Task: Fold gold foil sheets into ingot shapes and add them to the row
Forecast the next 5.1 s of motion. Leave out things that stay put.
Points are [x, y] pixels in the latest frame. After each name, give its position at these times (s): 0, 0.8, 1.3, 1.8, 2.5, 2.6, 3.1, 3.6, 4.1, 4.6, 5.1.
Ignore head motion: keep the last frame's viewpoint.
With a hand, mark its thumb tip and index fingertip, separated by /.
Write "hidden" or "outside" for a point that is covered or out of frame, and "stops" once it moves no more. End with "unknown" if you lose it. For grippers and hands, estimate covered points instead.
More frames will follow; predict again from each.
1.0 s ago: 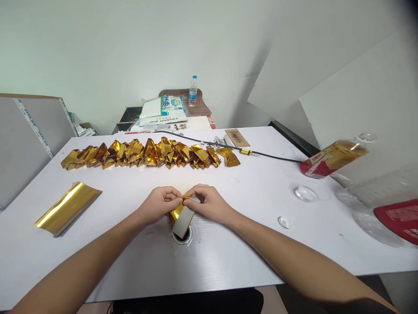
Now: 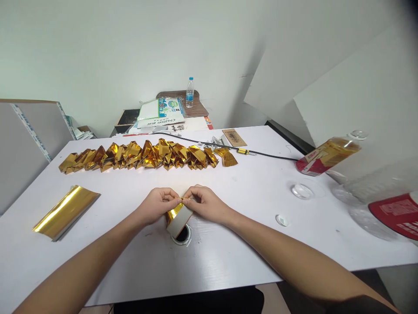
gold foil sheet with white backing: [178, 217] [178, 220] [177, 217] [177, 218] [176, 212] [175, 210] [175, 209] [175, 213] stops
left hand: [185, 202]/[178, 204] [185, 208]/[177, 207] [183, 198]/[177, 208] [184, 201]/[178, 207] [179, 197]/[179, 200] [178, 196]/[179, 199] [179, 198]/[175, 195] [179, 199]/[175, 198] [182, 199]/[178, 195] [182, 201]/[183, 197] [181, 204]/[179, 200]
right hand: [182, 201]/[183, 204] [180, 204]/[181, 207] [181, 199]/[183, 204] [181, 201]/[182, 206] [182, 199]/[177, 193] [182, 199]/[176, 193] [183, 200]/[176, 196] [188, 199]/[180, 203] [188, 202]/[179, 207] [187, 203]/[183, 207] [188, 204]/[183, 210]

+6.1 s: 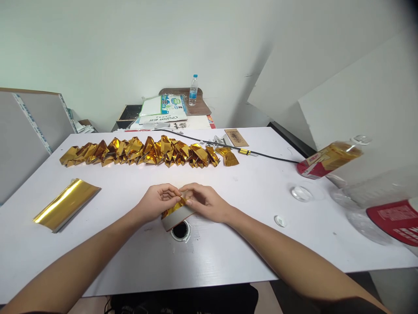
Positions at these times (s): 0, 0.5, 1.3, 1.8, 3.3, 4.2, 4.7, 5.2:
gold foil sheet with white backing: [176, 213] [176, 214] [180, 191] [180, 193] [179, 192] [187, 190] stops
left hand: [184, 200]/[180, 197] [187, 201]/[180, 197] [169, 181]/[173, 186] [173, 187]/[173, 187] [190, 217]/[187, 187] [196, 224]/[185, 186] [197, 219]/[187, 185] [195, 215]/[189, 187]
right hand: [184, 201]/[179, 195] [180, 196]/[187, 203] [191, 184]/[195, 192] [188, 189]/[192, 195] [187, 193]/[180, 187] [190, 184]/[187, 183] stops

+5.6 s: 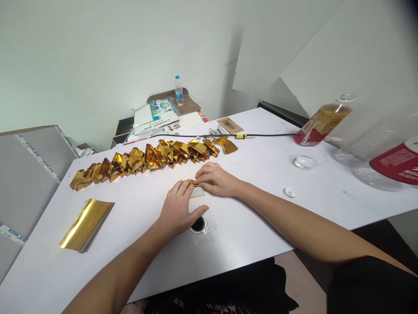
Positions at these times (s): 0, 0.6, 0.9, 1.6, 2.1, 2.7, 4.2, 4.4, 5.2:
left hand: [206, 205]/[198, 184] [200, 202]/[196, 187] [200, 202]/[197, 186] [198, 198]/[199, 189] [197, 199]/[197, 190] [197, 199]/[197, 191] [199, 202]/[198, 191] [201, 203]/[199, 189] [202, 204]/[200, 189]
right hand: [199, 184]/[193, 185] [200, 187]/[192, 188] [201, 187]/[191, 188] [207, 188]/[200, 191] [199, 190]/[191, 184] [203, 194]/[195, 189] [206, 189]/[200, 188] [205, 191]/[200, 191] [194, 201]/[189, 181]

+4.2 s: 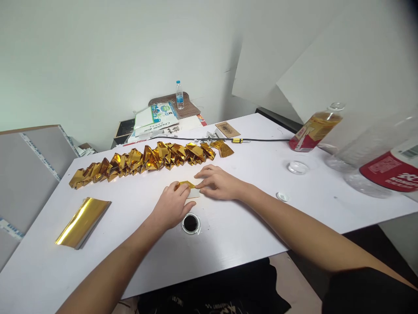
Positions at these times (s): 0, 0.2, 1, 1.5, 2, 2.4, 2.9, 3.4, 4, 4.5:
gold foil sheet with white backing: [189, 188] [189, 188] [188, 188] [184, 190] stops
left hand: [194, 203]/[193, 192] [195, 204]/[195, 191] [196, 205]/[195, 191] [181, 201]/[181, 196] [179, 203]/[180, 198] [181, 202]/[178, 197] [175, 200]/[178, 201] [175, 196]/[173, 201] [175, 195]/[169, 203] [175, 195]/[169, 203]
right hand: [200, 191]/[195, 190] [199, 192]/[195, 193] [189, 201]/[185, 182] [193, 206]/[187, 191] [191, 198]/[187, 192] [189, 197]/[186, 190] [191, 196]/[193, 196] [190, 192]/[190, 192] stops

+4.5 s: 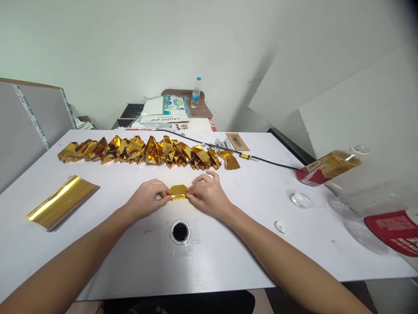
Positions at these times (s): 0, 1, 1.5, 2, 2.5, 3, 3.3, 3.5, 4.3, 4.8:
left hand: [170, 196]/[163, 202] [167, 198]/[175, 202] [168, 206]/[174, 203] [169, 205]/[175, 202] [166, 206]/[169, 206] [177, 218]/[178, 202] [173, 207]/[171, 206] [167, 203]/[168, 207] [168, 201]/[167, 200] [166, 204]/[170, 203]
right hand: [187, 193]/[187, 196] [188, 195]/[180, 198] [188, 197]/[176, 200] [188, 198]/[177, 200] [202, 202]/[194, 203] [192, 200]/[193, 203] [191, 198]/[196, 204] [191, 197]/[197, 204] [187, 199]/[193, 201] [189, 197]/[183, 194]

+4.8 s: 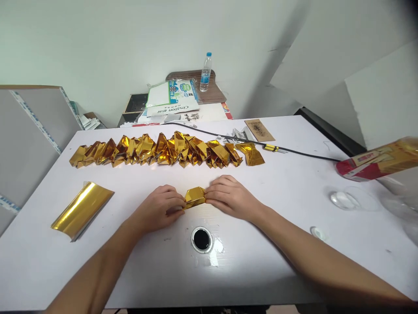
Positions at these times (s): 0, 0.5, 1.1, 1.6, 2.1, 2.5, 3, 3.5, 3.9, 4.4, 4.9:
gold foil sheet with white backing: [195, 197] [201, 195] [204, 192] [204, 192] [203, 193] [202, 191] [203, 191] [202, 189] [201, 195] [205, 194] [204, 192]
left hand: [183, 209]/[187, 208] [195, 212]/[201, 210] [198, 214]/[205, 211] [197, 214]/[205, 212] [197, 213]/[205, 210] [197, 213]/[203, 212] [197, 212]/[204, 211] [197, 212]/[203, 211] [197, 211]/[205, 211] [198, 219]/[207, 213] [199, 219]/[205, 213]
right hand: [207, 200]/[200, 197] [205, 219]/[200, 206] [203, 215]/[202, 208] [202, 210]/[203, 210] [205, 212]/[202, 214] [203, 211]/[203, 213] [208, 208]/[206, 213] [205, 210]/[200, 212] [206, 206]/[202, 208] [210, 214]/[212, 215] [208, 209]/[207, 214]

